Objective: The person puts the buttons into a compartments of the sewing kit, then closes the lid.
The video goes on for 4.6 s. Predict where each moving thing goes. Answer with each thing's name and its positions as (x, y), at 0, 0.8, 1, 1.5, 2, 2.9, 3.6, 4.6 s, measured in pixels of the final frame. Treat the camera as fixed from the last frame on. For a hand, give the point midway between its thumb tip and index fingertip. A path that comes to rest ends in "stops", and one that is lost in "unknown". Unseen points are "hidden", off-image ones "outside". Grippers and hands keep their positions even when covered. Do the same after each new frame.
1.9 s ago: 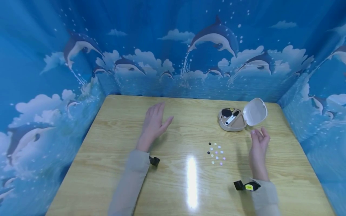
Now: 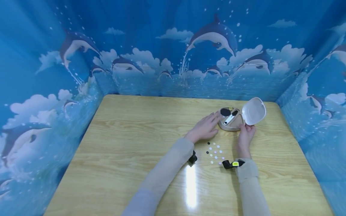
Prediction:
beige sewing kit with hinged white lid: (237, 118) (236, 117) (233, 117) (229, 115) (223, 113) (210, 113) (201, 116) (194, 121)
left hand: (220, 122) (220, 113) (218, 113) (214, 112) (208, 111) (195, 114) (187, 119) (181, 127)
right hand: (245, 123) (243, 124) (241, 124) (237, 122) (231, 119) (218, 117) (208, 117) (201, 121)

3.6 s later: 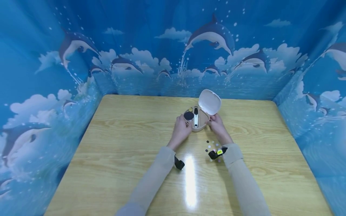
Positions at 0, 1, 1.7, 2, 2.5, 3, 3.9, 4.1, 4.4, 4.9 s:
beige sewing kit with hinged white lid: (200, 115) (193, 120) (191, 123) (190, 125) (188, 128) (186, 134) (186, 141) stops
left hand: (186, 118) (180, 126) (178, 130) (177, 130) (175, 133) (176, 140) (178, 145) stops
right hand: (207, 116) (200, 120) (199, 125) (198, 126) (196, 129) (195, 133) (196, 140) (196, 140) (202, 134) (218, 130)

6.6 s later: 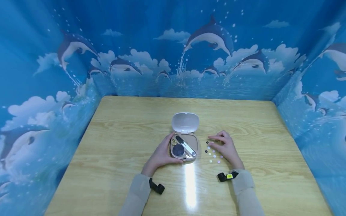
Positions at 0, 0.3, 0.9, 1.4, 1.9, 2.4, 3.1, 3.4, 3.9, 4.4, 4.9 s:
small black button: (207, 142) (207, 142) (207, 142) (207, 142) (208, 142) (208, 142) (208, 141) (208, 140) (207, 137) (202, 134) (192, 133)
right hand: (209, 141) (208, 142) (208, 143) (208, 143) (208, 143) (208, 143) (209, 142) (209, 141) (208, 138) (202, 136) (193, 135)

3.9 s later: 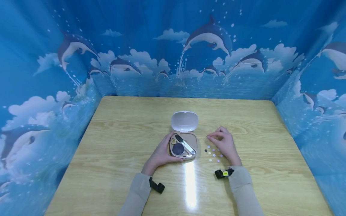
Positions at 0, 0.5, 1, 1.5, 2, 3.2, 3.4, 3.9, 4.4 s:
small black button: (207, 136) (202, 133) (192, 132) (187, 133) (184, 135) stops
right hand: (208, 137) (202, 135) (193, 134) (186, 135) (184, 136) (183, 135) (185, 135) (196, 133) (208, 135)

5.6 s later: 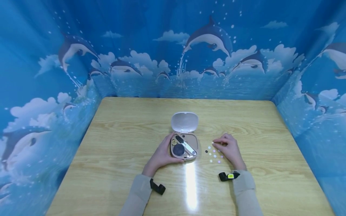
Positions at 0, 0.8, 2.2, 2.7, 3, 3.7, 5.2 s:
small white button: (212, 143) (212, 143) (212, 141) (211, 139) (209, 137) (199, 134) (187, 136)
right hand: (213, 143) (213, 143) (213, 142) (212, 140) (210, 138) (200, 135) (186, 136)

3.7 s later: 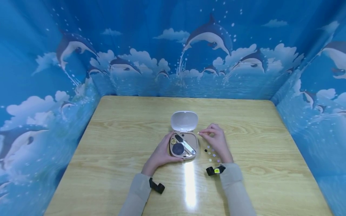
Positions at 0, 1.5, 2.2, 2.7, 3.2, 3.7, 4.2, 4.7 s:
small white button: (198, 133) (186, 135) stops
right hand: (200, 134) (186, 135) (190, 134) (202, 132) (212, 133) (218, 137) (218, 142) (218, 144)

